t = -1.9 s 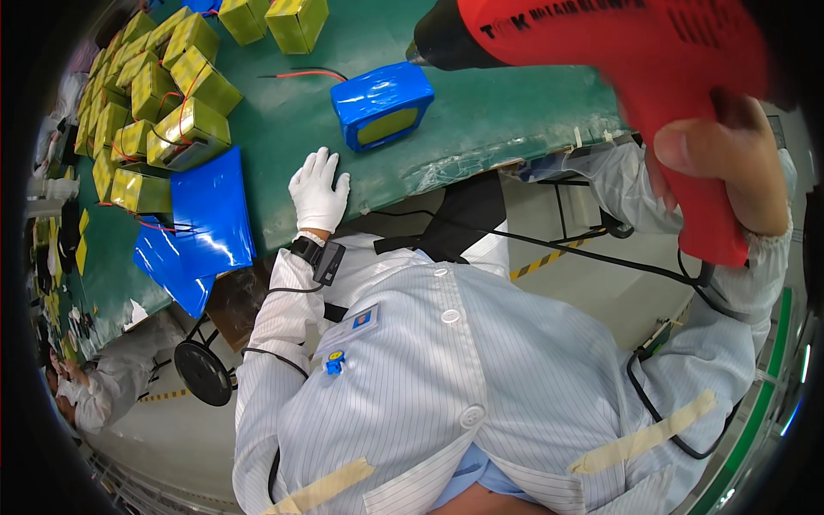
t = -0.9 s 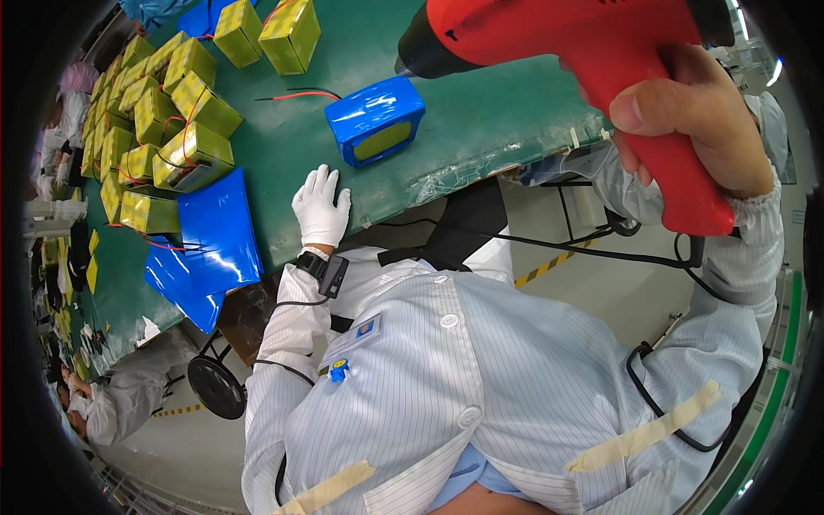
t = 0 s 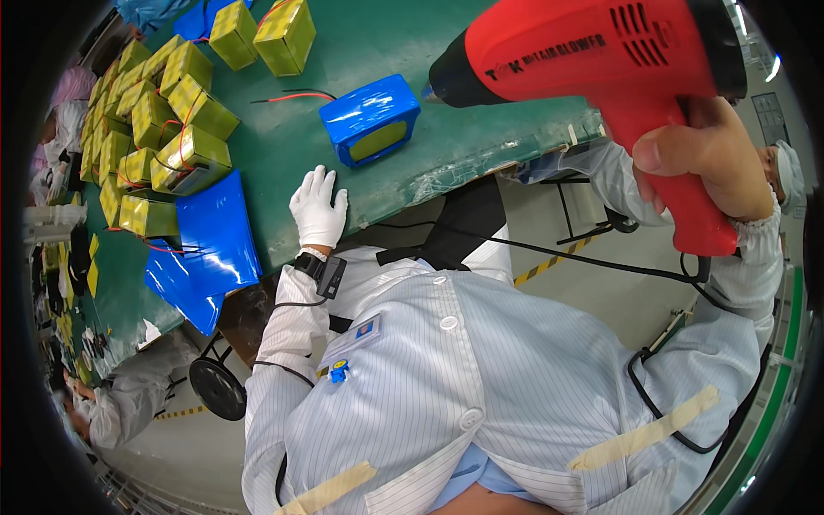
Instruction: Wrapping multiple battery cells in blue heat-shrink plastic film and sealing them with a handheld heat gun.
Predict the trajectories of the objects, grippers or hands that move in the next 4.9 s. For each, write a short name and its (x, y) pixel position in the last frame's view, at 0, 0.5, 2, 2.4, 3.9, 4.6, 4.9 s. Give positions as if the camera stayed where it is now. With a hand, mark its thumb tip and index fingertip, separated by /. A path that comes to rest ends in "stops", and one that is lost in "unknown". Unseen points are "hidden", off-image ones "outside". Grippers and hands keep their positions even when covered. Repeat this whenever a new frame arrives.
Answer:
red heat gun: (615, 64) (593, 59) (554, 62) (548, 49) (618, 69) (608, 79) (597, 79)
right hand: (646, 156)/(619, 98) (615, 147)/(593, 105) (578, 175)/(544, 110) (568, 153)/(557, 126) (631, 139)/(605, 96) (628, 157)/(605, 111) (619, 163)/(590, 107)

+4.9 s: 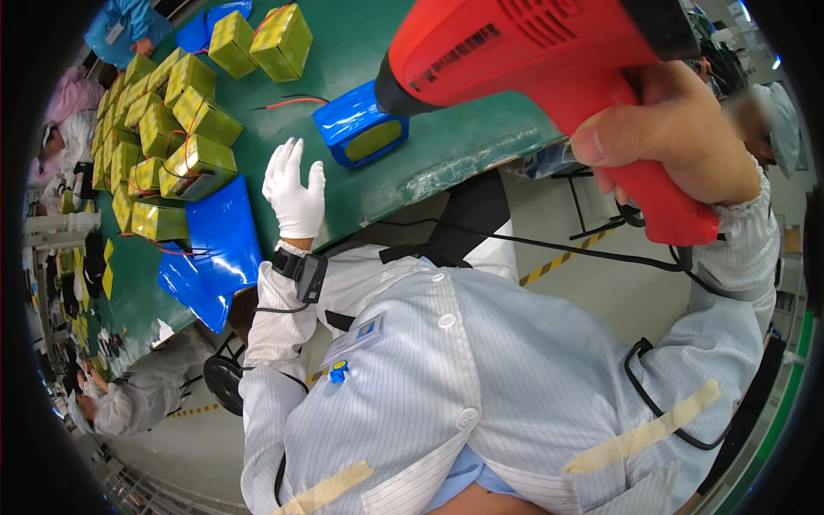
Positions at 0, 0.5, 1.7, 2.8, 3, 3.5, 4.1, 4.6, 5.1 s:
red heat gun: (560, 58) (545, 58) (520, 56) (636, 35) (639, 46) (637, 71) (551, 54) (560, 52) (569, 57)
left hand: (316, 165)/(300, 140) (314, 167)/(297, 142) (310, 170)/(292, 146) (409, 138)/(372, 92) (398, 138)/(359, 98) (328, 169)/(308, 138) (275, 184)/(251, 159) (291, 173)/(267, 145) (313, 166)/(290, 134)
right hand: (588, 146)/(562, 90) (577, 157)/(547, 70) (557, 159)/(525, 72) (673, 125)/(649, 109) (677, 131)/(652, 115) (653, 141)/(629, 119) (588, 146)/(550, 86) (589, 141)/(559, 100) (604, 146)/(566, 89)

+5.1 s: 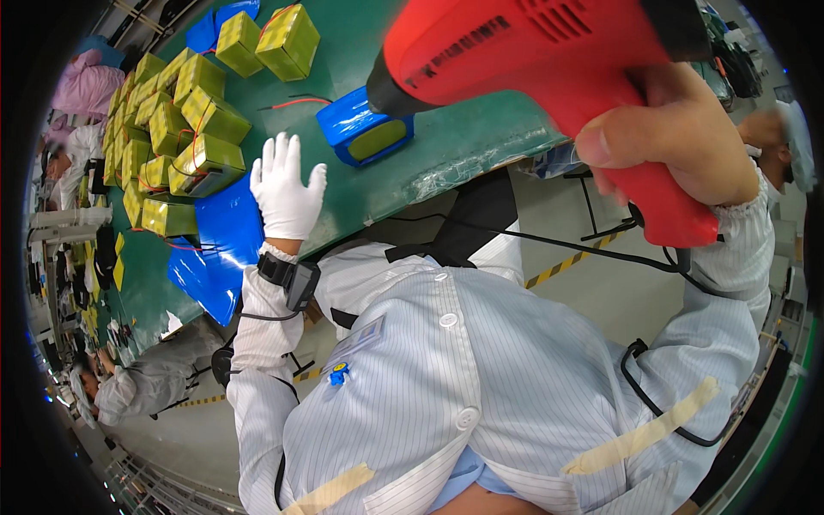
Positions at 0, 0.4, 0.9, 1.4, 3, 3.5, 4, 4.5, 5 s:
red heat gun: (556, 54) (636, 70) (663, 114) (589, 176) hidden hidden hidden (551, 194) (558, 177)
blue shrink-wrapped battery pack: (364, 126) (364, 126) (410, 108) (403, 114) stops
left hand: (317, 166)/(294, 135) (417, 139)/(387, 98) (381, 133)/(357, 83) (340, 143)/(358, 89) (342, 142)/(360, 88) unknown
right hand: (591, 149)/(558, 88) (659, 157)/(629, 127) (669, 186)/(639, 141) (594, 233)/(590, 208) unknown

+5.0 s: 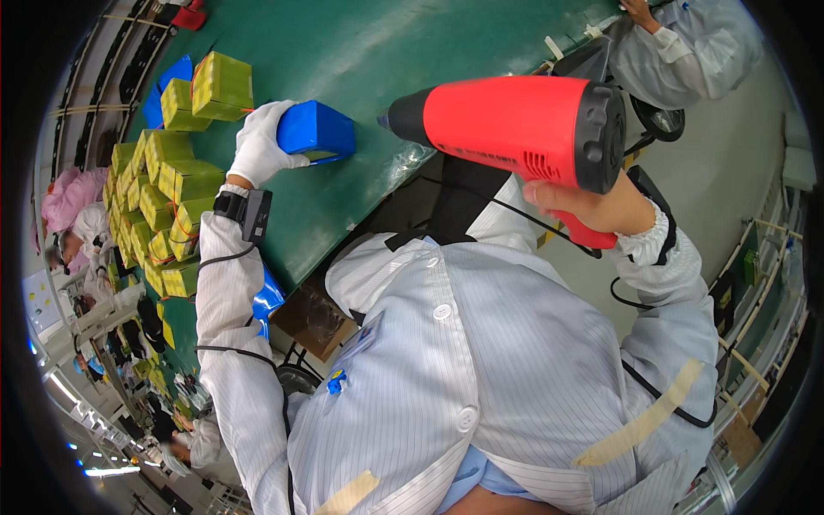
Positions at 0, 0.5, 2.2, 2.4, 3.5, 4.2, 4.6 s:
red heat gun: (512, 129) (532, 117) (504, 123) (504, 125) (509, 180) (510, 174) (519, 170)
blue shrink-wrapped battery pack: (315, 133) (313, 132) hidden hidden (311, 133) (299, 131) (296, 131)
right hand: (532, 200)/(527, 179) (541, 184)/(530, 158) (516, 189)/(511, 166) (516, 191)/(511, 168) (529, 246)/(515, 212) (527, 241)/(512, 209) (528, 230)/(518, 206)

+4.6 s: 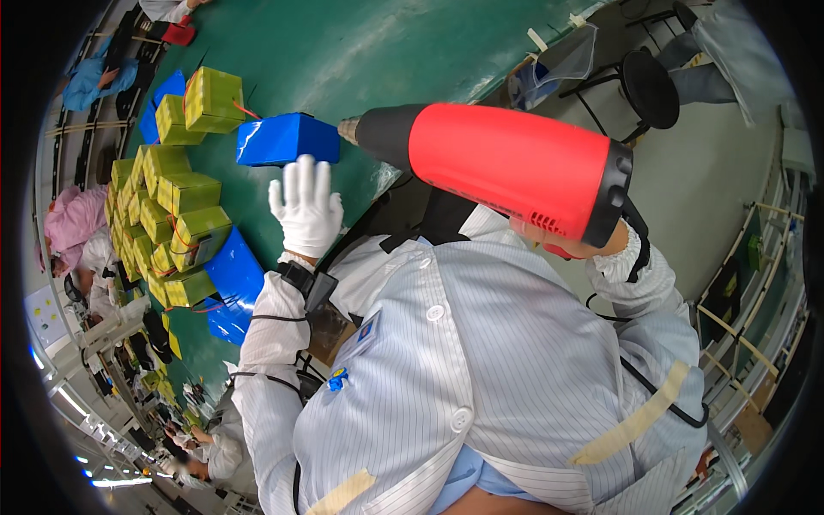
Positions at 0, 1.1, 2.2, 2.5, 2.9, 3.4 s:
red heat gun: (502, 165) (531, 153) (542, 156) (553, 153) (539, 124) (532, 125)
blue shrink-wrapped battery pack: (288, 139) (288, 139) (274, 139) (281, 139) (311, 137) (305, 138)
left hand: (329, 195)/(317, 157) (323, 180)/(327, 145) (318, 126)/(313, 121) (301, 138)/(304, 126) (286, 155)/(291, 107) (318, 153)/(275, 115)
right hand: (515, 225)/(502, 201) (542, 222)/(534, 187) (555, 216)/(551, 182) (561, 214)/(557, 182) (556, 190)/(546, 150) (547, 191)/(539, 150)

